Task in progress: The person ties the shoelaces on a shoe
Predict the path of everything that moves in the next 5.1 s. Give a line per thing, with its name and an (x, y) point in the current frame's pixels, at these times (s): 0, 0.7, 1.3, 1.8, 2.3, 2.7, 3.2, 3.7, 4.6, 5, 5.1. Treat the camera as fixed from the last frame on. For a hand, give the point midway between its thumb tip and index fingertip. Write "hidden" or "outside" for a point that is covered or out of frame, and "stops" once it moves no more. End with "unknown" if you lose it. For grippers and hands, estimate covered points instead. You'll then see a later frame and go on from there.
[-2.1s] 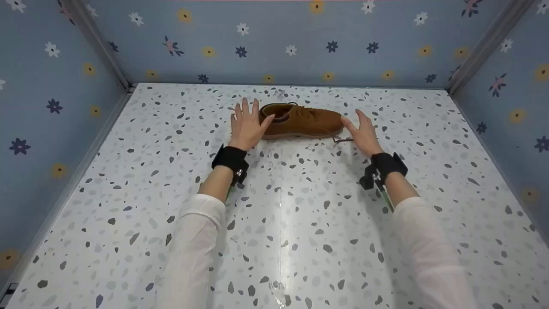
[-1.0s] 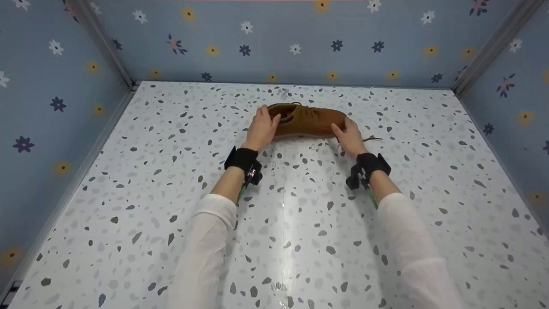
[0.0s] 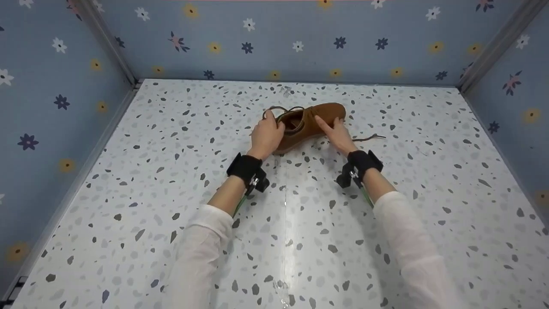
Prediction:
brown leather shoe: (307, 125) (310, 130) (311, 132) (311, 135) (310, 138) (310, 141) (310, 145) (310, 147) (310, 152) stops
brown shoelace: (308, 112) (312, 116) (314, 119) (314, 122) (311, 124) (311, 126) (311, 129) (311, 132) (310, 136) stops
left hand: (272, 117) (287, 126) (291, 128) (292, 135) (293, 140) (293, 144) (294, 147) (294, 151) (295, 156) stops
right hand: (323, 115) (317, 117) (316, 120) (316, 122) (315, 124) (315, 127) (315, 131) (316, 134) (316, 139) stops

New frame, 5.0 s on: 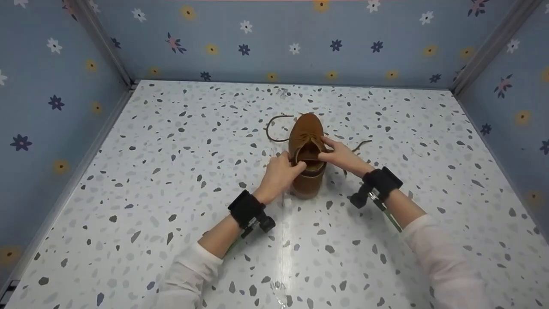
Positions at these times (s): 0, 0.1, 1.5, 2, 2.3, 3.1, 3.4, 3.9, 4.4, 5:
left hand: (293, 159) (293, 159) (293, 155) (295, 141) (297, 133) (299, 131) (300, 130) (300, 128) stops
right hand: (313, 142) (313, 143) (319, 138) (325, 140) (327, 146) (328, 160) (325, 162) (329, 152) (331, 137) (329, 129)

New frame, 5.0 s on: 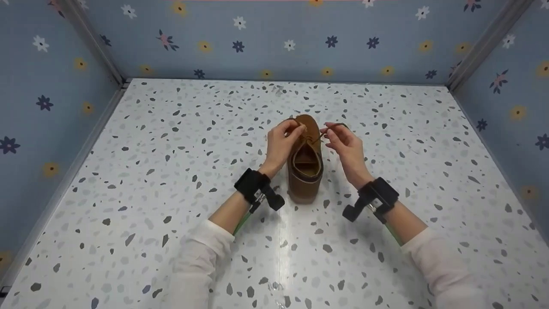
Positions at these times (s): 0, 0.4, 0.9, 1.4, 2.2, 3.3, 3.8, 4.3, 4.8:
brown shoelace: (311, 139) (312, 138) (313, 134) (315, 130) (312, 121) (308, 114) (292, 117) (305, 121) (305, 121)
left hand: (296, 124) (297, 123) (298, 122) (304, 122) (308, 123) (308, 127) stops
right hand: (325, 127) (324, 125) (320, 116) (315, 109) (303, 104) (285, 88) (272, 99) (277, 101) (293, 101)

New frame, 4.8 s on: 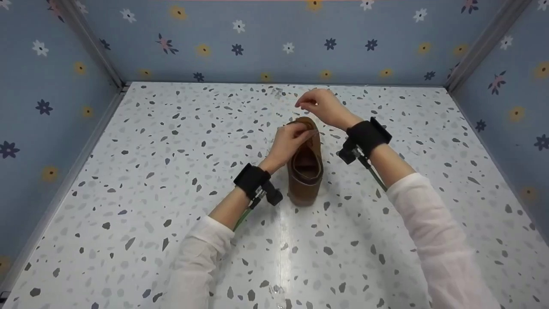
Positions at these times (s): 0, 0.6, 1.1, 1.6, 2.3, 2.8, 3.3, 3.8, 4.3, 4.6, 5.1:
brown shoelace: (305, 124) (306, 123) (307, 123) (307, 121) (311, 119) (315, 121) stops
right hand: (293, 103) (296, 119) (296, 120) (301, 114) (312, 100) (322, 98) (336, 99) (345, 108) (344, 113) (340, 112) (338, 114)

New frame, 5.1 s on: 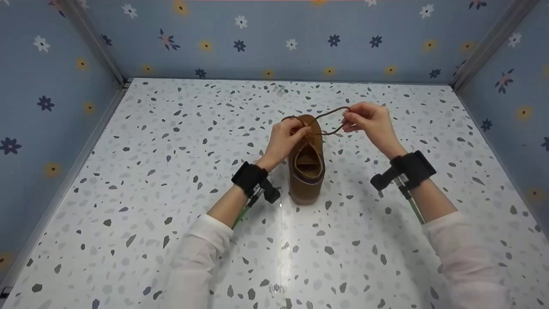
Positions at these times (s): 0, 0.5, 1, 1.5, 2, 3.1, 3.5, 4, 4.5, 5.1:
brown shoelace: (317, 123) (317, 124) (317, 126) (316, 130) (313, 135) (310, 136) (313, 137) (313, 137) (313, 136) (309, 140)
left hand: (302, 126) (301, 126) (301, 127) (301, 127) (301, 126) (300, 126) (301, 127) (301, 128) (299, 131) (298, 139)
right hand: (340, 112) (338, 116) (332, 120) (328, 128) (320, 134) (308, 138) (317, 133) (319, 128) (316, 128) (304, 133)

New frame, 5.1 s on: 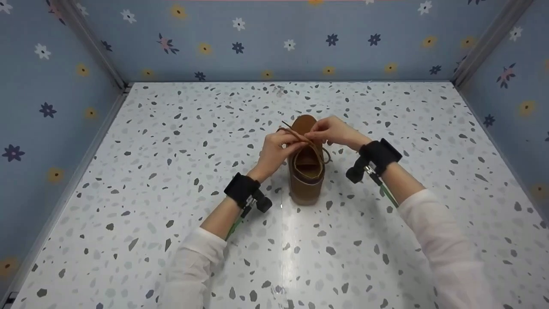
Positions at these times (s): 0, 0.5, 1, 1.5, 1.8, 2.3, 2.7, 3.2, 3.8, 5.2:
right hand: (303, 133) (299, 135) (304, 123) (308, 120) (306, 130) (304, 134) (307, 133) (317, 125) (330, 121) (345, 123)

